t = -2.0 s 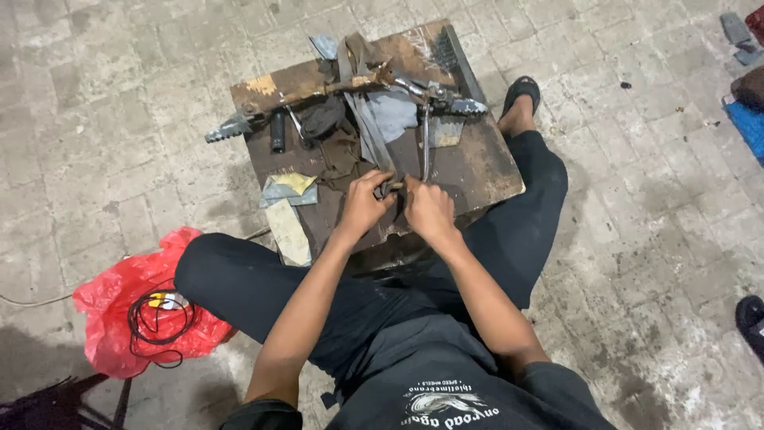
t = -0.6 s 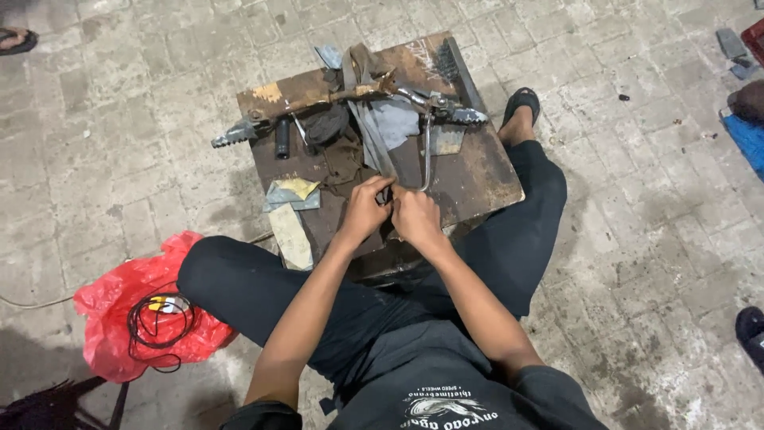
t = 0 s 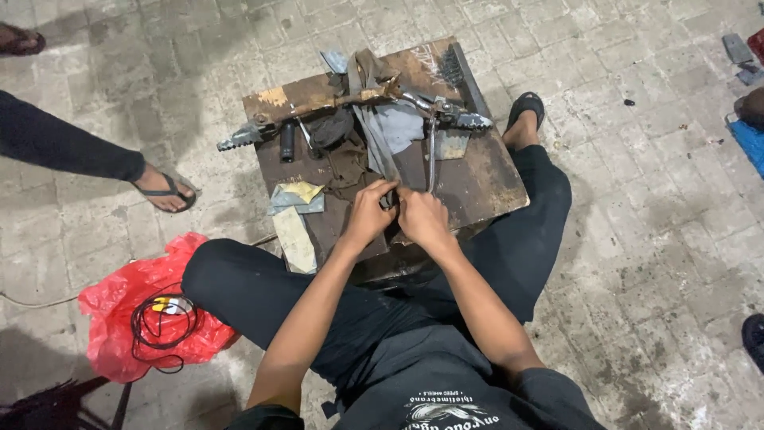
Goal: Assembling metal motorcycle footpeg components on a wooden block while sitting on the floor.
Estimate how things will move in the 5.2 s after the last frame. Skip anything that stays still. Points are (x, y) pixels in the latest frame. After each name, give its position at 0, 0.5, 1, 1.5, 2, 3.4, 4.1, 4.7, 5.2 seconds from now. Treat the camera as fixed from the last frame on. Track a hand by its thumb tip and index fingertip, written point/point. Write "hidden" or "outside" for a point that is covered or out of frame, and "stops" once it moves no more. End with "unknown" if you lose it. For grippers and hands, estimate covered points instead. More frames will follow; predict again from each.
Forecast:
right hand: (408, 202)/(401, 199) (412, 200)/(406, 200) (417, 209)/(407, 203) (411, 209)/(403, 195) (409, 206)/(401, 193) (413, 202)/(403, 194) (415, 209)/(407, 194) (426, 213)/(419, 199) (429, 219)/(421, 199)

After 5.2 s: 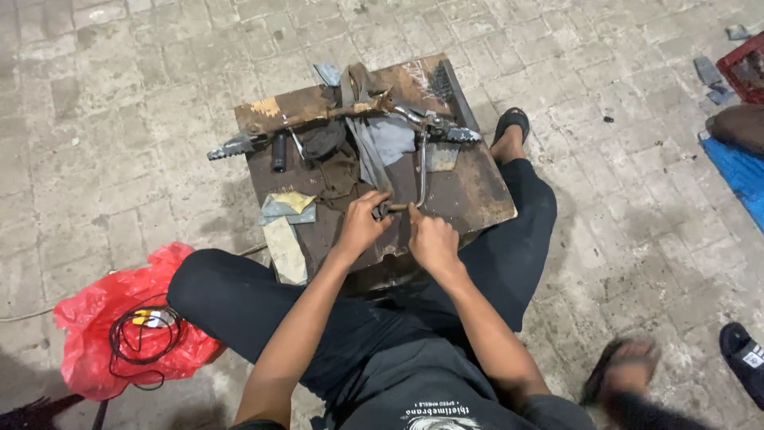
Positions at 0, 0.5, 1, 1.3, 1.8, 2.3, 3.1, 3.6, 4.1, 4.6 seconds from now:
left hand: (390, 217)/(390, 192) (390, 213)/(390, 190) (391, 213)/(391, 189) (390, 211)/(389, 187) (391, 215)/(391, 192) (391, 217)/(392, 193) (392, 215)/(392, 192) (391, 215)/(391, 192) (390, 212)/(390, 193) (380, 198)/(382, 188)
right hand: (419, 228)/(411, 208) (424, 217)/(417, 197) (419, 218)/(410, 199) (417, 215)/(410, 196) (403, 224)/(395, 205) (405, 219)/(396, 204) (413, 216)/(405, 208) (415, 225)/(405, 206) (409, 225)/(398, 212) (415, 195)/(404, 183)

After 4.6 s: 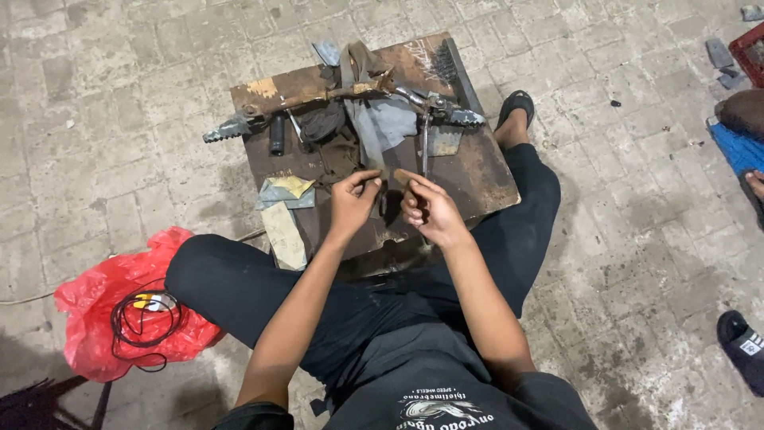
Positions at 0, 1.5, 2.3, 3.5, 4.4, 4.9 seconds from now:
left hand: (377, 184)/(380, 174) (371, 187)/(371, 163) (355, 178)/(370, 159) (343, 172)/(365, 155) (341, 176)/(366, 162) (365, 171)/(372, 157)
right hand: (413, 182)/(402, 169) (375, 187)/(366, 174) (387, 184)/(382, 162) (373, 216)/(356, 194) (379, 186)/(369, 167) (424, 183)/(415, 170)

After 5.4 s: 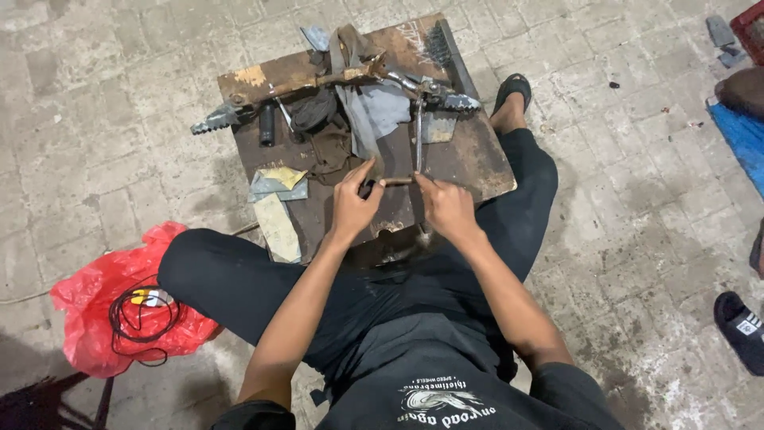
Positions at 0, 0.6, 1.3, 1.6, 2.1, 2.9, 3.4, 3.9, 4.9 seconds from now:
long grey-brown cloth strip: (361, 124) (376, 127) (346, 124) (374, 126) (381, 125) (377, 124) (377, 125) (371, 124) (370, 127)
left hand: (382, 181)/(375, 157) (409, 199)/(405, 170) (337, 146)/(326, 129) (406, 177)/(413, 162) (411, 202)/(425, 169) (406, 179)/(416, 157) (416, 184)/(413, 177) (423, 176)/(409, 143) (409, 185)/(408, 162)
right hand: (430, 189)/(418, 177) (435, 183)/(425, 170) (434, 178)/(426, 165) (435, 180)/(428, 169) (440, 180)/(432, 168) (447, 181)/(439, 169) (446, 181)/(438, 170) (446, 183)/(437, 171) (443, 185)/(434, 175)

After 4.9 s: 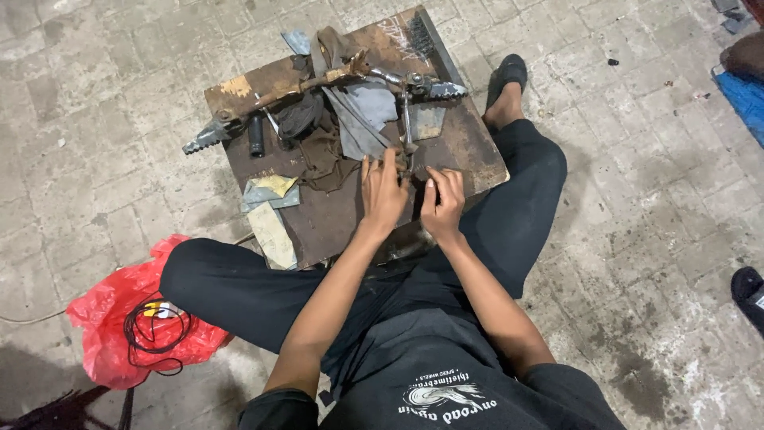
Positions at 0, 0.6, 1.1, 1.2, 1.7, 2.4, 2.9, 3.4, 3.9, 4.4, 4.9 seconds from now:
left hand: (402, 179)/(399, 156) (400, 188)/(396, 166) (399, 183)/(396, 176) (397, 179)/(394, 174) (384, 168)/(385, 167) stops
right hand: (432, 178)/(422, 169) (435, 169)/(424, 162) (431, 176)/(423, 169) (430, 178)/(423, 171) (427, 181)/(419, 174) (430, 174)/(421, 168) (430, 174)/(421, 169) (431, 174)/(422, 168) (412, 175)/(406, 167) stops

